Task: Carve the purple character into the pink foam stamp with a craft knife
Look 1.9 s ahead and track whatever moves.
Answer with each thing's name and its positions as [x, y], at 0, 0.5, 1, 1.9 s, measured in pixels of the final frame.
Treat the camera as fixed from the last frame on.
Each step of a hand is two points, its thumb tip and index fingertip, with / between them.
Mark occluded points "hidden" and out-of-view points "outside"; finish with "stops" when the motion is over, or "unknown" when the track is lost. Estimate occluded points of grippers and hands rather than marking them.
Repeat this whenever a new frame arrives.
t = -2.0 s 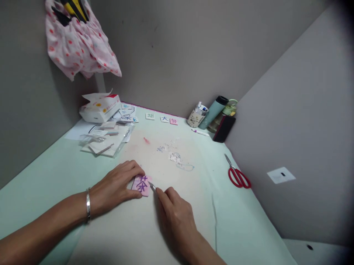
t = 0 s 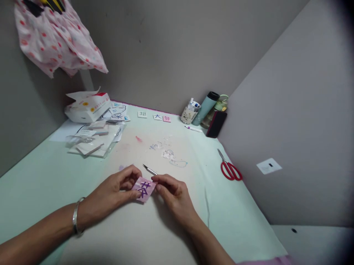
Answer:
left hand: [143, 191]/[141, 184] [146, 192]/[141, 188] [144, 195]/[144, 200] [144, 187]/[139, 178]
right hand: [156, 186]/[150, 181] [153, 189]/[151, 192] [156, 188]/[153, 191] [170, 184]/[173, 161]

